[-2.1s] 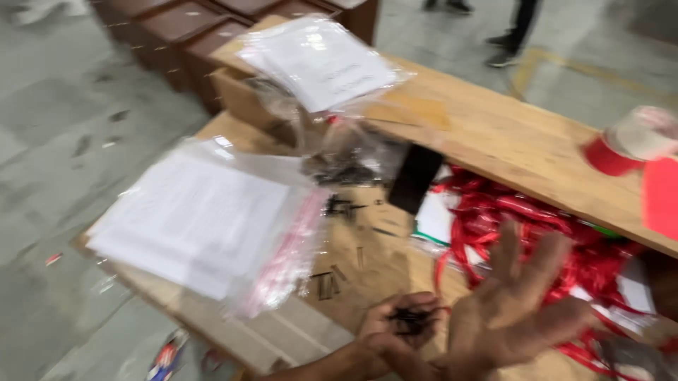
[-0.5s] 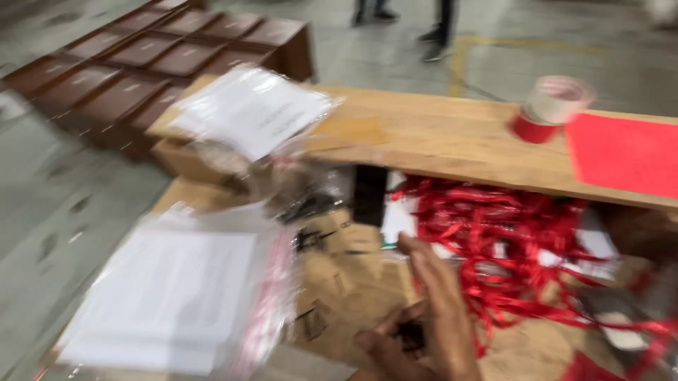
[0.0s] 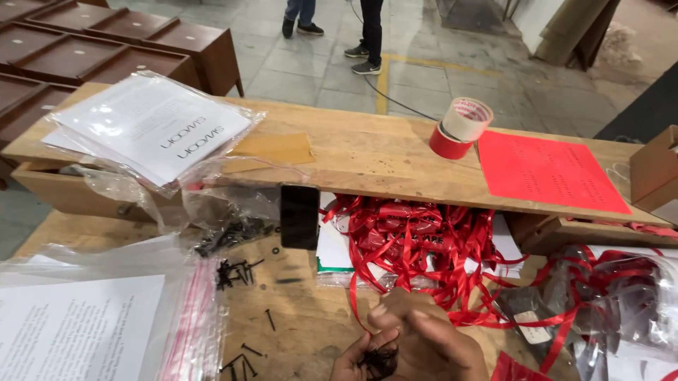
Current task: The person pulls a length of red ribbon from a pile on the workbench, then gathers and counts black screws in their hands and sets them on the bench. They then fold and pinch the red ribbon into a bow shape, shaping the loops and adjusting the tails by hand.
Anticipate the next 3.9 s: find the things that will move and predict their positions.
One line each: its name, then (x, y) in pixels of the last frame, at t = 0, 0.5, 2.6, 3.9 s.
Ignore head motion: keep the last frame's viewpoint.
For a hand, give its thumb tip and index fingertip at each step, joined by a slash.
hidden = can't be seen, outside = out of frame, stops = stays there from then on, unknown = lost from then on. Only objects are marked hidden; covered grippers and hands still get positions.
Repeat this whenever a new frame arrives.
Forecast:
left hand: (365, 336)/(391, 334) (372, 343)/(389, 320) (372, 373)/(402, 377) (376, 338)/(390, 334)
right hand: (409, 356)/(422, 315) outside/(399, 338) (345, 374)/(347, 336) (339, 368)/(342, 334)

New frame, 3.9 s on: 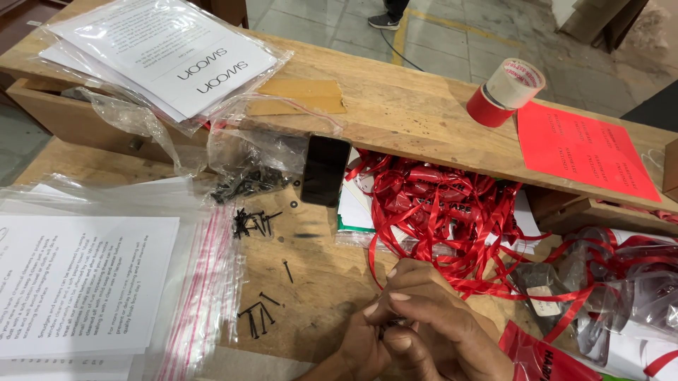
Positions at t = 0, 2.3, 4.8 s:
right hand: (389, 334)/(399, 300) (386, 328)/(396, 294) (353, 299)/(349, 277)

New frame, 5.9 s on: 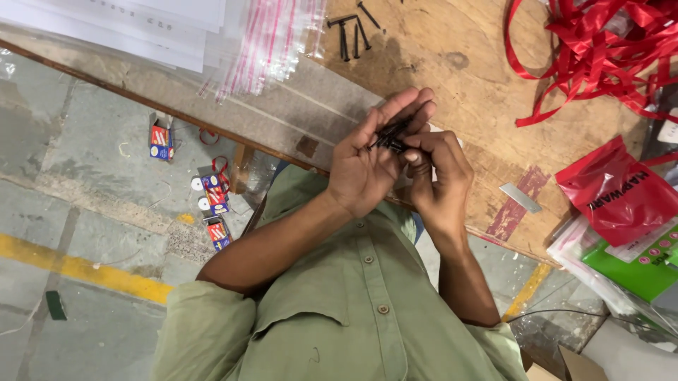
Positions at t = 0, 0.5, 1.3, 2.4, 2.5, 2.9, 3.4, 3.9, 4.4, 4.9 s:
bunch of black screws: (390, 140) (401, 133) (393, 134) (407, 151) (405, 151) (404, 152) (399, 157) (400, 157) (404, 162) (404, 163)
small cluster of black screws: hidden hidden (455, 126) (463, 102) stops
left hand: (371, 107)/(413, 90) (388, 113)/(407, 98) (382, 114)/(403, 106) (388, 125)/(423, 120) (389, 127)/(422, 123) (391, 126)/(423, 123) (389, 128)/(422, 121) (396, 131)/(423, 123) (401, 135)/(428, 128) (400, 135)/(429, 130)
right hand: (417, 157)/(410, 141) (433, 138)/(426, 130) (467, 132)/(461, 126) (439, 147)/(434, 126) (438, 147)/(433, 129) (439, 145)/(436, 129) (452, 145)/(450, 140) (452, 142)/(452, 138) (465, 138)/(463, 137) (507, 131)/(506, 131)

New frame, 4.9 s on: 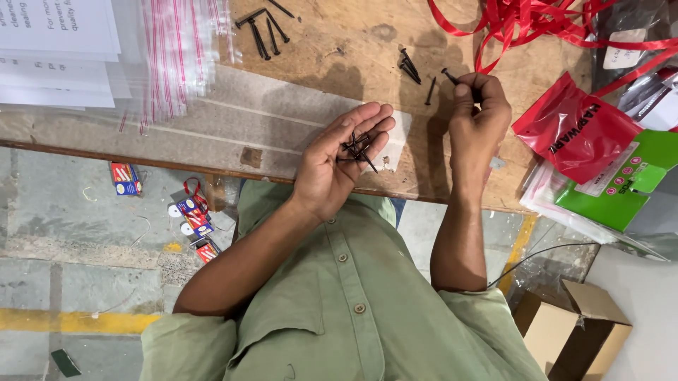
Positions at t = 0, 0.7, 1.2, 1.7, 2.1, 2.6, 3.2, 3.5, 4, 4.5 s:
bunch of black screws: (358, 148) (359, 148) (350, 142) (346, 138) stops
left hand: (346, 120)/(376, 107) (348, 122)/(376, 108) (329, 115)/(364, 95) (312, 109)/(360, 83) (311, 107)/(359, 82) (314, 109)/(361, 81) (310, 110)/(355, 85) (313, 108)/(360, 85) stops
right hand: (461, 85)/(461, 85) (434, 107)/(450, 95) (399, 152)/(414, 132) (376, 162)/(371, 149) (363, 158)/(366, 144) (393, 145)/(397, 140) (483, 113)/(487, 117) (476, 110)/(479, 112) (466, 95)/(471, 91) (426, 119)/(431, 96)

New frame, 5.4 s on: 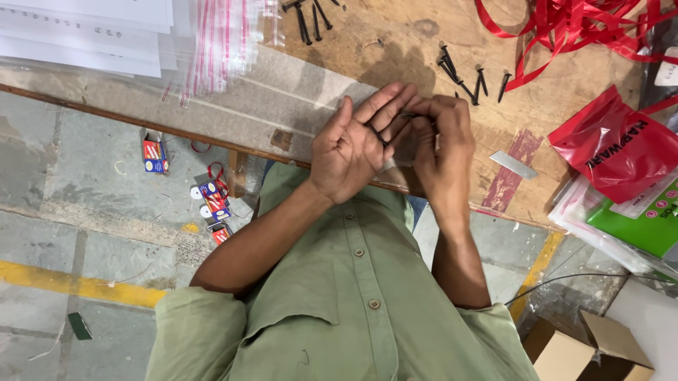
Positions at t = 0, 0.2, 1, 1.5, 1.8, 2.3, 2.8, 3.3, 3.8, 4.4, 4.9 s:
bunch of black screws: (377, 132) (377, 132) (385, 126) (377, 123) (378, 124) (399, 124) (404, 127) (399, 129) (396, 128) (394, 126) (386, 122)
left hand: (345, 96)/(402, 82) (343, 94)/(400, 80) (351, 93)/(403, 83) (340, 95)/(393, 80) (344, 94)/(397, 81) (377, 95)/(419, 82) (382, 99)/(419, 87) (376, 102)/(415, 89) (370, 100)/(409, 88) (370, 99)/(410, 86) (361, 97)/(400, 79)
right hand: (423, 119)/(420, 108) (430, 117)/(432, 110) (405, 129)/(415, 115) (456, 92)/(503, 67) (474, 91)/(484, 77) (499, 88)/(504, 84) (464, 96)/(491, 86) (472, 97)/(490, 93) (446, 104)/(454, 83) (452, 72)/(470, 64) (418, 85)/(423, 65)

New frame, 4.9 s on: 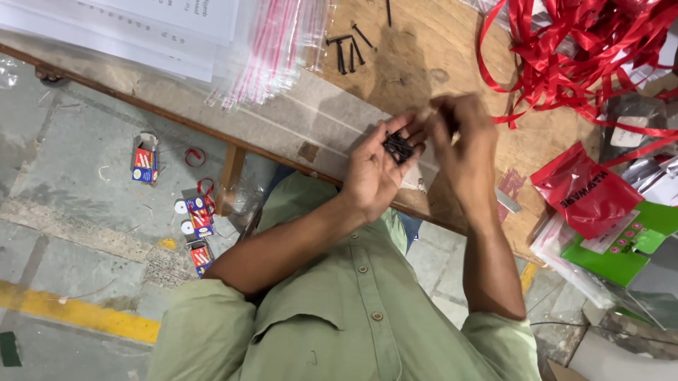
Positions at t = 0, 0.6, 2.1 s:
bunch of black screws: (397, 147) (364, 146) (373, 139)
left hand: (380, 123)/(412, 115) (344, 124)/(374, 118) (351, 115)/(379, 110)
right hand: (433, 117)/(437, 103) (407, 7)/(417, 8) (419, 111)/(414, 93)

